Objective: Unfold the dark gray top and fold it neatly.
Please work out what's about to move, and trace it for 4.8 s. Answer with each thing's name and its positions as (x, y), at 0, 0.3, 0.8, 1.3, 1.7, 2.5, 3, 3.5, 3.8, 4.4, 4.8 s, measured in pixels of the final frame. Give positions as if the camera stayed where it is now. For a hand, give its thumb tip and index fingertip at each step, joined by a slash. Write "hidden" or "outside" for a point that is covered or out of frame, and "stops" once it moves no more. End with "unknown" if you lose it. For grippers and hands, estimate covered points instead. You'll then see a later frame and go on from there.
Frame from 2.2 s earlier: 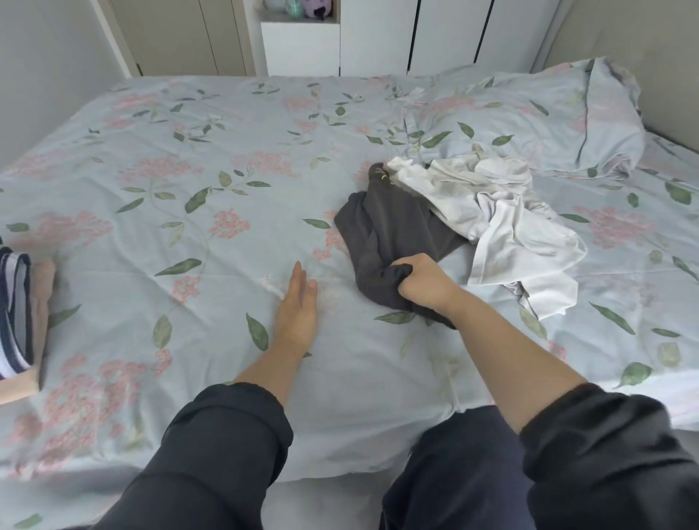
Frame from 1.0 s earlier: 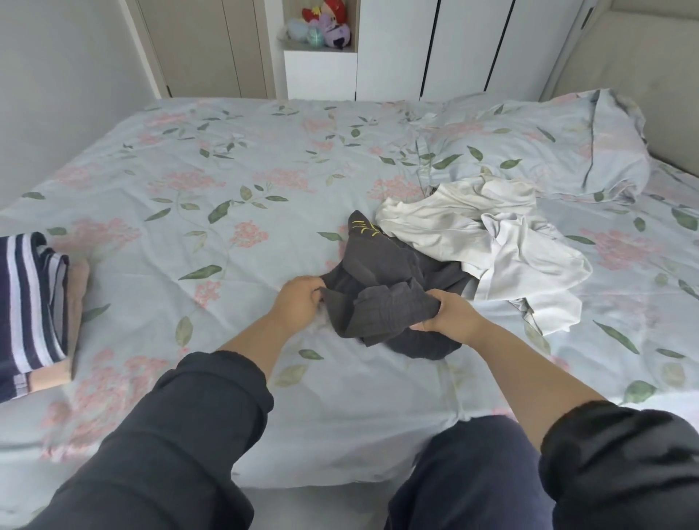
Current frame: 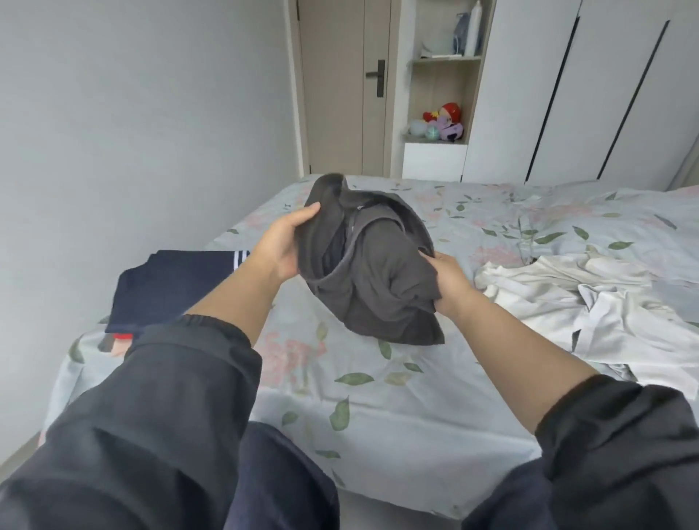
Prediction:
dark gray shorts with yellow print: (369, 262) (367, 282) (342, 311) (358, 348) (358, 363) (333, 354) (348, 370) (346, 372) (367, 370) (372, 371) (375, 376)
left hand: (322, 206)/(336, 202) (364, 247)/(358, 156) (311, 237)/(324, 231) (353, 363)/(362, 336) (359, 347)/(359, 329) (362, 356)/(349, 366) (353, 337)/(362, 339) (359, 349)/(358, 330) (365, 355)/(363, 331) (364, 354)/(363, 333) (315, 312)/(289, 299)
right hand: (406, 249)/(403, 256) (396, 223)/(387, 225) (453, 268)/(450, 266) (412, 360)/(424, 339) (457, 348)/(462, 343) (419, 365)/(393, 357) (442, 448)/(447, 458) (393, 353)/(392, 355) (474, 381)/(469, 381) (484, 353)/(491, 345) (443, 319)/(463, 310)

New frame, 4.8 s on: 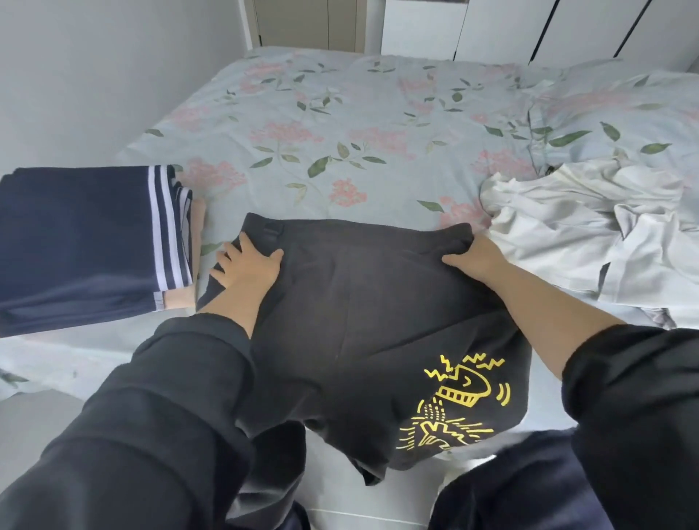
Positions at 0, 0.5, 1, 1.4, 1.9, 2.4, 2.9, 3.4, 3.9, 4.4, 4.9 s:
dark gray shorts with yellow print: (360, 328) (364, 275) (362, 300) (352, 297) (356, 309) (361, 311) (364, 310) (362, 308) (372, 314) (376, 312) (385, 305)
left hand: (278, 252)/(241, 234) (258, 154)/(246, 110) (357, 273)/(350, 253) (399, 319)/(408, 304) (400, 370)/(378, 373) (381, 376)/(396, 373) (396, 405)/(403, 413) (450, 418)/(420, 381) (472, 400)/(476, 406) (434, 342)/(448, 330) (381, 289)/(371, 259)
right hand: (446, 255)/(469, 241) (461, 152)/(477, 134) (415, 281)/(419, 258) (439, 330)/(437, 301) (454, 375)/(464, 380) (446, 418)/(464, 395) (486, 419)/(483, 412) (488, 343)/(489, 353) (514, 323)/(520, 339) (511, 318)/(519, 336) (508, 282)/(509, 257)

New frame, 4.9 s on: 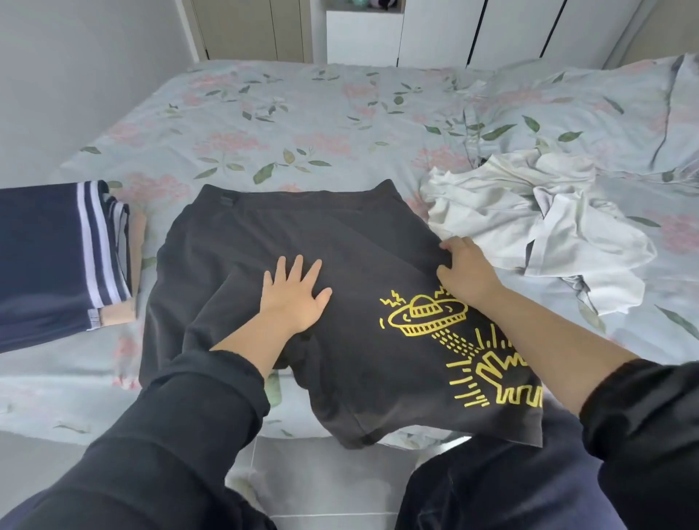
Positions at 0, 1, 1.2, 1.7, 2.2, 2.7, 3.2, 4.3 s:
dark gray shorts with yellow print: (333, 301) (320, 300) (323, 300) (328, 298) (330, 305) (320, 306) (321, 303) (316, 323)
left hand: (328, 285)/(317, 257) (329, 263)/(328, 239) (323, 262)/(327, 240) (249, 313)/(260, 297) (187, 374)/(170, 386) (134, 356)/(134, 366) (234, 432)/(226, 407) (177, 397)/(175, 417)
right hand: (443, 266)/(444, 244) (386, 192)/(402, 170) (359, 263)/(366, 240) (360, 287)/(367, 262) (269, 355)/(260, 348) (302, 330)/(288, 330) (268, 345)/(262, 336) (254, 399)/(251, 412)

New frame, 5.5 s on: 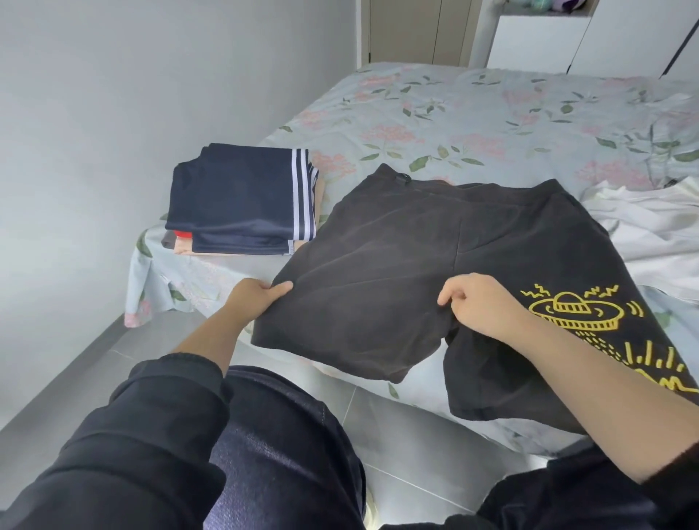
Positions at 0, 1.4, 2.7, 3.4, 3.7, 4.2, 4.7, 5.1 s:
dark gray shorts with yellow print: (464, 284) (504, 296) (567, 315) (537, 319) (550, 318) (531, 310) stops
left hand: (291, 283)/(273, 302) (439, 260)/(456, 257) (563, 378)/(588, 399) (455, 293)/(456, 277) (441, 280)/(452, 276) (466, 283)/(468, 251) (468, 270)/(466, 240) (470, 254)/(464, 228)
right hand: (459, 298)/(434, 303) (546, 291)/(543, 311) (663, 343)/(656, 353) (600, 326)/(606, 333) (627, 359)/(666, 368) (556, 259)/(563, 259) (588, 252)/(592, 254) (572, 211)/(578, 218)

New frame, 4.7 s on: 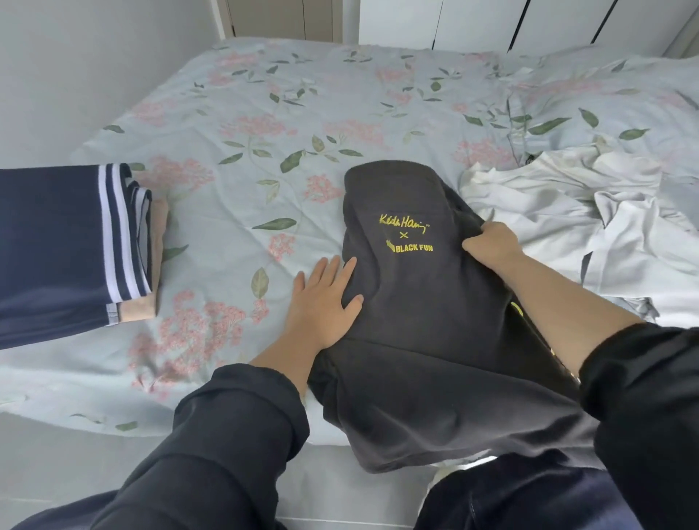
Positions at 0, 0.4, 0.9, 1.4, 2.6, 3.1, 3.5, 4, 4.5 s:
dark gray shorts with yellow print: (431, 322) (429, 322) (432, 325) (431, 313) (451, 333) (502, 256) (521, 207) (367, 331) (374, 333)
left hand: (357, 291)/(349, 254) (357, 271)/(347, 238) (355, 270)/(347, 239) (355, 270)/(346, 239) (338, 89)/(352, 61) outside outside (307, 267)/(297, 222) (359, 303)/(353, 268)
right hand: (472, 247)/(475, 249) (451, 203)/(459, 208) (447, 193)/(464, 211) (448, 188)/(443, 197) (409, 210)/(414, 185) (645, 105)/(616, 116) (690, 2)/(658, 31) (412, 279)/(421, 247) (465, 293)/(471, 284)

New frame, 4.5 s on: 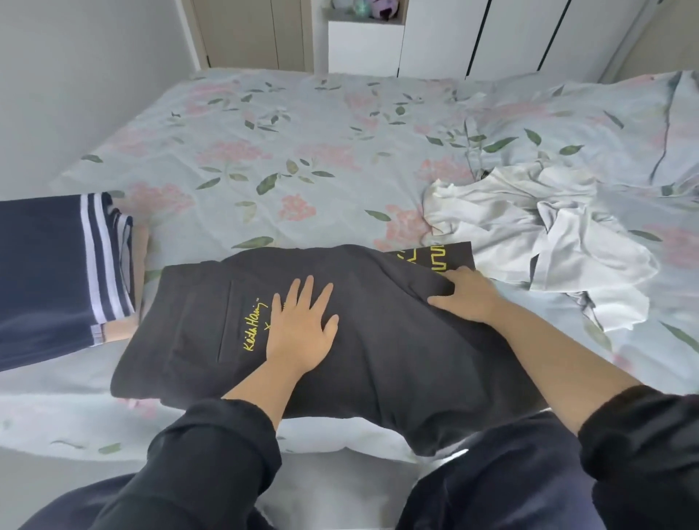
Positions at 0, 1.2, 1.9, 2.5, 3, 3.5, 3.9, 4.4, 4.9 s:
dark gray shorts with yellow print: (349, 339) (344, 333) (341, 330) (340, 332) (339, 331) (333, 334) (333, 332) (356, 331) (369, 333)
left hand: (334, 311)/(326, 279) (329, 309)/(324, 280) (326, 308)/(323, 280) (324, 309)/(321, 281) (323, 309)/(320, 280) (427, 350)/(435, 322) (426, 350)/(435, 322) (345, 333)/(345, 302) (187, 329)/(152, 318)
right hand: (429, 296)/(435, 288) (468, 290)/(455, 282) (484, 308)/(493, 315) (447, 312)/(433, 298) (519, 298)/(532, 328) (525, 332)/(538, 356) (568, 345)/(575, 339) (432, 319)/(444, 294) (300, 333)/(307, 300)

